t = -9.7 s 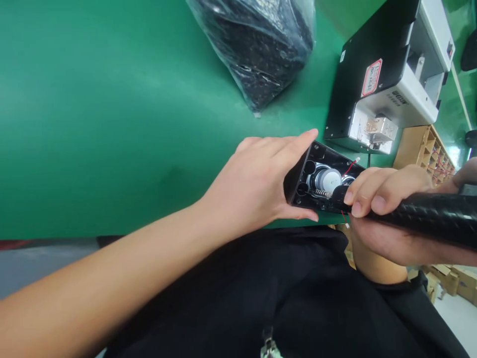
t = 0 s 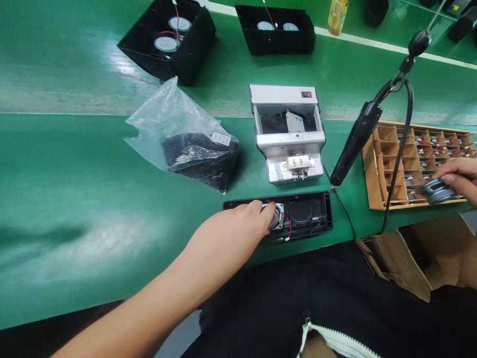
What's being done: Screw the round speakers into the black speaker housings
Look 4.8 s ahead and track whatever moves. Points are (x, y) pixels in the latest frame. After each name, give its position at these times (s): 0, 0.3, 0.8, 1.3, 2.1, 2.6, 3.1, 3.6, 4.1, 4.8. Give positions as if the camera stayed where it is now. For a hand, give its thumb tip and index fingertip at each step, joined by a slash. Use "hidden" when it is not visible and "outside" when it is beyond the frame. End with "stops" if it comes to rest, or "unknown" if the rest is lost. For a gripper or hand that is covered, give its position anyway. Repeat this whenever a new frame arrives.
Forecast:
round speaker with wire: (273, 216) (269, 213) (242, 231) (263, 216) (257, 212) (257, 212) (263, 215) stops
round speaker with wire: (440, 191) (369, 238) (287, 232) (302, 213) (296, 212) (294, 211) (298, 212) stops
left hand: (255, 224)/(267, 218) (263, 216)/(270, 207) (290, 252)/(312, 209) (261, 226)/(272, 217) (261, 226)/(275, 213) (261, 222)/(268, 215) (261, 225)/(273, 212) stops
right hand: (441, 179)/(429, 182) (359, 224)/(352, 235) (287, 273)/(288, 230) (313, 222)/(299, 214) (308, 217)/(293, 206) (310, 218)/(294, 203) (308, 219)/(299, 212) (308, 217)/(298, 210) (309, 217)/(302, 212) (309, 222)/(302, 214)

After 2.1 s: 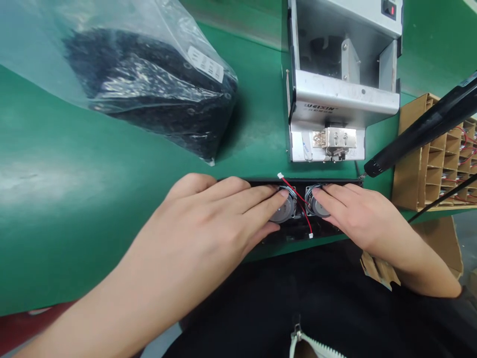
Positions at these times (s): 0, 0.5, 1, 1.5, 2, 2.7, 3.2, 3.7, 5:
black speaker housing: (291, 213) (291, 213) (291, 213) (291, 213) (291, 213) (291, 213) (291, 213) (291, 213) (247, 204)
black electric screwdriver: (425, 129) (425, 129) (425, 129) (425, 129) (425, 129) (425, 129) (425, 129) (428, 119) hidden
round speaker with wire: (282, 205) (282, 205) (283, 205) (284, 204) (282, 203) (282, 205) (284, 204) (244, 201) hidden
round speaker with wire: (318, 201) (319, 201) (320, 201) (320, 200) (320, 202) (320, 201) (322, 203) (299, 196) (299, 196)
left hand: (275, 217)/(290, 199) (276, 213)/(280, 200) (271, 213)/(285, 196) (268, 206)/(286, 192) (267, 204)/(282, 191) (269, 209)/(284, 194) (271, 210)/(284, 193) (218, 214)/(237, 189) (290, 203)/(295, 200)
right hand: (329, 208)/(311, 191) (333, 210)/(315, 189) (329, 210)/(317, 199) (328, 208)/(314, 196) (328, 207)/(318, 199) (327, 213)/(318, 201) (327, 213)/(317, 200) (418, 144)/(407, 116) unknown

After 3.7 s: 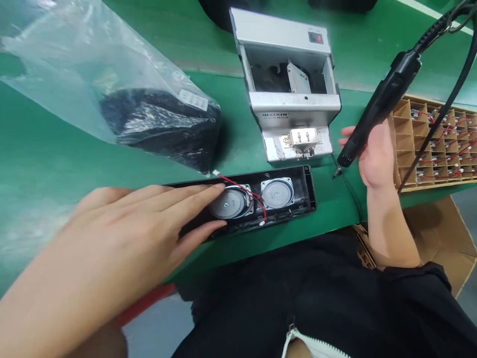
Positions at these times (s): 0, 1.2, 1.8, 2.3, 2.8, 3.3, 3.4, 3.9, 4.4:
black speaker housing: (238, 204) (241, 207) (241, 208) (235, 210) (235, 211) (242, 203) (241, 204) (240, 204) (265, 204)
black electric screwdriver: (379, 107) hidden hidden (278, 123) (300, 131) (307, 127) (309, 125) hidden hidden
round speaker with wire: (231, 202) hidden hidden hidden hidden hidden hidden hidden (262, 200)
left hand: (211, 214)/(227, 194) (275, 201)/(282, 199) (274, 202)/(283, 197) (273, 201)/(284, 193) (275, 201)/(284, 196) (278, 199)/(284, 195) (277, 199)/(284, 195) (273, 204)/(280, 193) (265, 218)/(268, 179)

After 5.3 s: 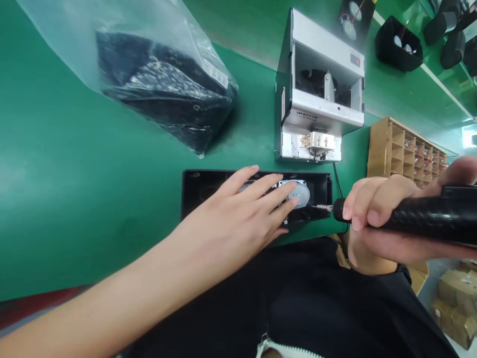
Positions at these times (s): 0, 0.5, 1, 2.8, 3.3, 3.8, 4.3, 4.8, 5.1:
black speaker housing: (257, 201) (252, 199) (252, 200) (266, 195) (254, 194) stops
black electric screwdriver: (417, 215) (386, 207) (378, 209) (404, 249) (422, 209) (413, 202) (410, 197) (402, 197) (403, 198)
left hand: (279, 216)/(294, 203) (288, 218)/(292, 207) (290, 219)/(293, 208) (293, 213)/(293, 202) (291, 192)/(296, 196) (280, 195)/(293, 195) stops
right hand: outside (432, 241)/(409, 175) (322, 236)/(334, 176) (420, 300)/(403, 206) outside/(421, 178) (453, 246)/(409, 171) (436, 243)/(394, 169) (432, 234)/(395, 174) (430, 227)/(392, 177)

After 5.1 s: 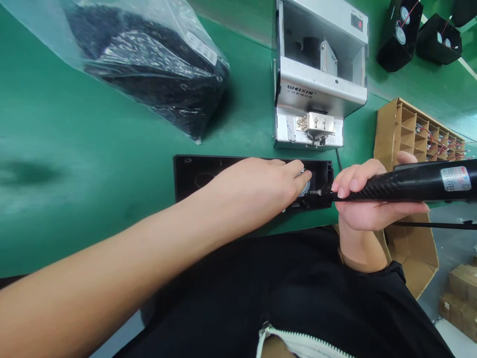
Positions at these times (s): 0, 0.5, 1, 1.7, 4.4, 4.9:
black speaker housing: (253, 184) (255, 183) (257, 182) (257, 183) (279, 178) (275, 210)
black electric screwdriver: (410, 184) (412, 189) (423, 186) (410, 183) hidden hidden
left hand: (283, 183)/(296, 183) (282, 184)/(297, 182) (280, 185)/(297, 182) (284, 184)/(299, 181) (302, 204)/(303, 199) (301, 190)/(303, 197)
right hand: (441, 217)/(398, 159) (441, 238)/(399, 154) outside/(421, 150) (447, 197)/(404, 157) unknown

